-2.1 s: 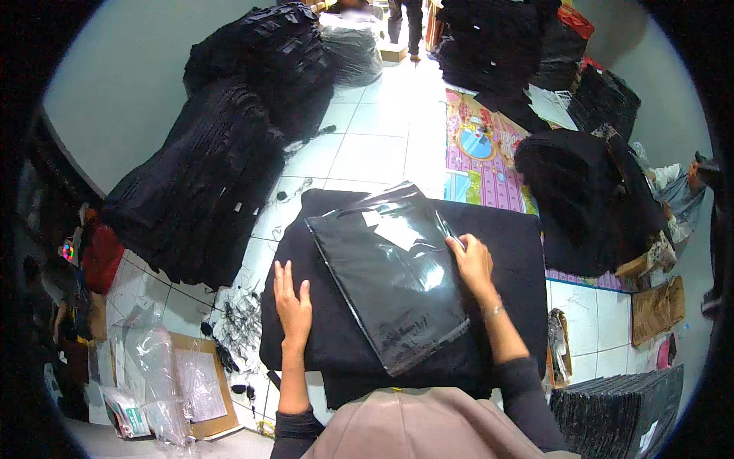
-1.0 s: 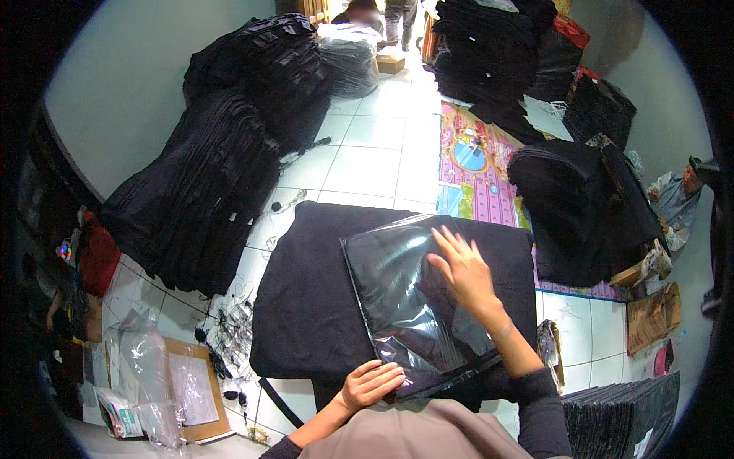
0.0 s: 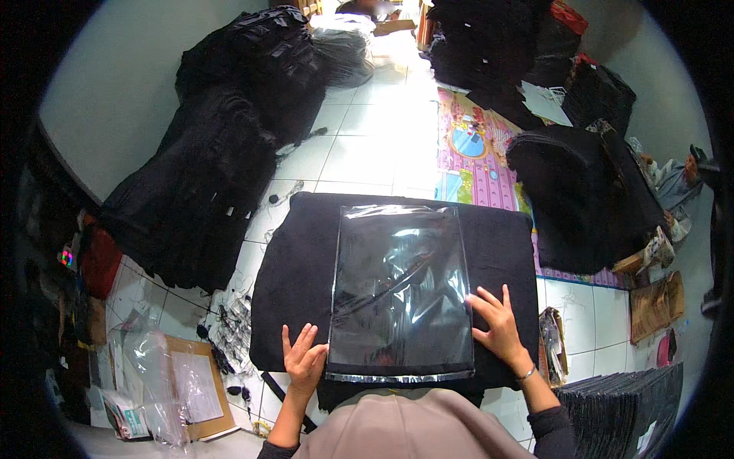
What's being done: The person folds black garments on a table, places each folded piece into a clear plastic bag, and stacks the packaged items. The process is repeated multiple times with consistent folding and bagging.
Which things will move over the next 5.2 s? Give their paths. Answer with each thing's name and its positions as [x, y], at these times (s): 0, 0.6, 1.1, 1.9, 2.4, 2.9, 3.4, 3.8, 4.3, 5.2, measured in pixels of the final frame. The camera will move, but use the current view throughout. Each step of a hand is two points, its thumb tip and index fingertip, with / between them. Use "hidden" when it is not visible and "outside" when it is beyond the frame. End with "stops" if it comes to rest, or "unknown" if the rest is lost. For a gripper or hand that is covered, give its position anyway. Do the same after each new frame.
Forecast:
black garment in clear plastic bag: [401, 289] [410, 249] [489, 289] [408, 289] [408, 287] [405, 258] [407, 259] [407, 264] stops
left hand: [324, 348]/[324, 346] [261, 227]/[274, 228] [369, 372]/[395, 308] [372, 282]/[368, 246] [386, 234]/[372, 209] [364, 279]/[347, 270] [366, 287]/[340, 273] [361, 334]/[331, 299] [356, 350]/[332, 321] [355, 349]/[332, 324]
right hand: [470, 329]/[467, 301] [536, 238]/[538, 232] [555, 256]/[554, 253] [476, 261]/[473, 257] [418, 244]/[426, 217] [464, 263]/[472, 234] [434, 304]/[447, 274] [371, 349]/[362, 316] [364, 350]/[363, 342] [378, 348]/[377, 343]

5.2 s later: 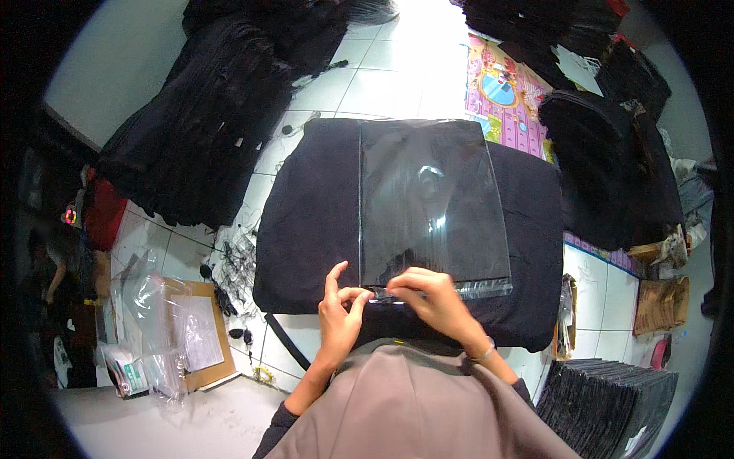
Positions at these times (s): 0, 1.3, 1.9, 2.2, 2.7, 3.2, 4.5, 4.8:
black garment in clear plastic bag: [430, 204] [426, 203] [428, 205] [428, 203] [427, 199] [430, 202] [456, 218] [507, 244]
left hand: [367, 293]/[345, 263] [361, 292]/[356, 288] [360, 294]/[355, 289] [360, 291]/[356, 287] [357, 272]/[351, 275] [350, 287]/[337, 261] [388, 289]/[406, 280] [350, 229]/[351, 209]
right hand: [394, 293]/[393, 288] [477, 262]/[495, 221] [529, 271]/[543, 255] [439, 297]/[443, 275] [484, 279]/[495, 275] [503, 248]/[511, 231] [442, 286]/[458, 256] [549, 264]/[548, 242]

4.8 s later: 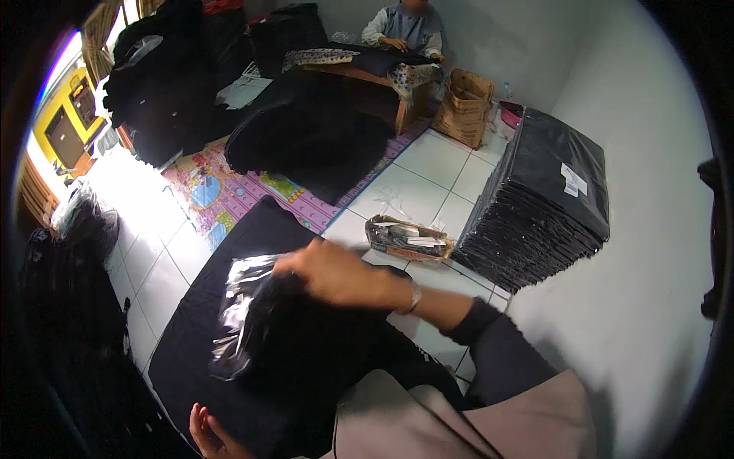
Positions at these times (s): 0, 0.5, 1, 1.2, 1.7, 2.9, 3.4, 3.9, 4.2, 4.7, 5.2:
black garment in clear plastic bag: [262, 316] [553, 124] [562, 160] [549, 166] stops
black T-shirt with white tag: hidden hidden hidden hidden hidden [177, 303] [268, 366] [245, 324] [159, 309] [277, 365] [250, 332]
left hand: [215, 415]/[201, 406] [228, 403]/[221, 396] [223, 423]/[210, 420] [219, 457]/outside outside unknown
right hand: [302, 277]/[280, 272] [583, 168]/[574, 136] [563, 203]/[571, 170] [554, 196]/[568, 168] [357, 309]/[342, 284] [284, 86]/[273, 79] [456, 147]/[456, 152] [337, 108]/[329, 101] [328, 33]/[319, 29] [441, 159]/[446, 166] [332, 194]/[341, 210]

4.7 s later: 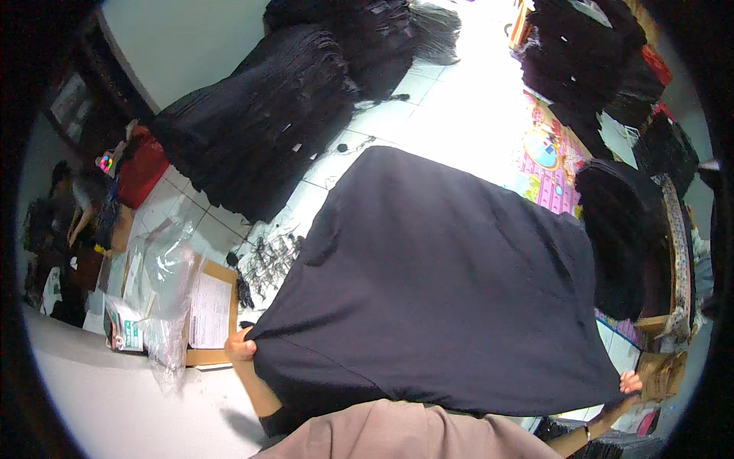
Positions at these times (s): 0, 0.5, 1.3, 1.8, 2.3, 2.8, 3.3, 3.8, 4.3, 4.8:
black T-shirt with white tag: [436, 287] [450, 246] [447, 256] [434, 256] [433, 255] [448, 252] [451, 267] [452, 283] [438, 293] [433, 298]
left hand: [251, 336]/[267, 334] [318, 227]/[306, 238] [293, 274]/[284, 271] [311, 284]/[302, 279] [307, 266]/[297, 261] [322, 245]/[316, 226] [290, 263]/[277, 275] [278, 280]/[264, 295] [267, 249]/[261, 254] [370, 164]/[361, 170]
right hand: [633, 385]/[628, 390] [594, 295]/[579, 305] [573, 327]/[576, 333] [436, 192]/[443, 185] [417, 207]/[426, 204] [507, 293]/[530, 271] [575, 327]/[564, 325] [567, 355]/[565, 356] [567, 350]/[567, 350] [571, 256]/[573, 268]

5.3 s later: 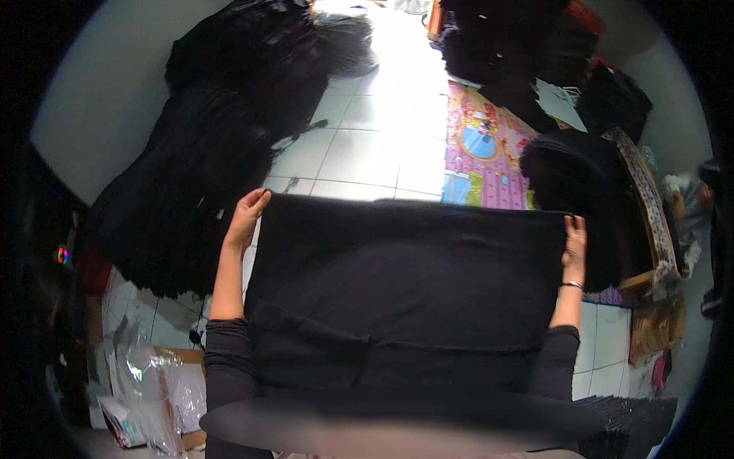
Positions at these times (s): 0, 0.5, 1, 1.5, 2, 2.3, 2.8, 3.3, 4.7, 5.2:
black T-shirt with white tag: [407, 298] [398, 326] [395, 329] [403, 328] [403, 328] [402, 329] [396, 330] [398, 309] [397, 322] [399, 326]
left hand: [270, 195]/[272, 196] [257, 324]/[259, 316] [264, 301]/[253, 313] [258, 257]/[255, 265] [244, 257]/[236, 276] [244, 260]/[238, 277] [244, 262]/[244, 272] [227, 248]/[216, 230] [440, 298]/[455, 263] [468, 308]/[489, 289]
right hand: [566, 217]/[567, 216] [579, 351]/[579, 341] [350, 327]/[349, 311] [548, 280]/[546, 274] [575, 292]/[574, 293] [551, 290]/[553, 296] [550, 287]/[549, 285] [552, 287]/[555, 268] [475, 392]/[408, 361] [458, 380]/[422, 346]

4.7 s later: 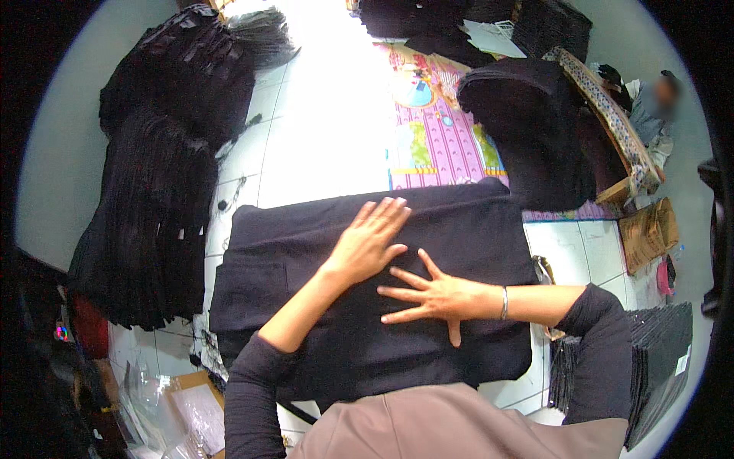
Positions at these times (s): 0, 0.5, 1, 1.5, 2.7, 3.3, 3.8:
black T-shirt with white tag: [373, 287] [378, 286] [384, 282] [384, 289] [364, 295] [332, 310] [291, 324]
left hand: [400, 250]/[405, 212] [432, 254]/[451, 229] [452, 282]/[452, 254] [493, 193]/[475, 194] [510, 314]/[519, 304] [447, 340]/[435, 332] [257, 350]/[261, 370]
right hand: [466, 338]/[384, 322] [444, 330]/[391, 303] [492, 204]/[499, 195] [498, 281]/[499, 270] [494, 242]/[485, 223] [518, 202]/[519, 195] [245, 238]/[253, 229]

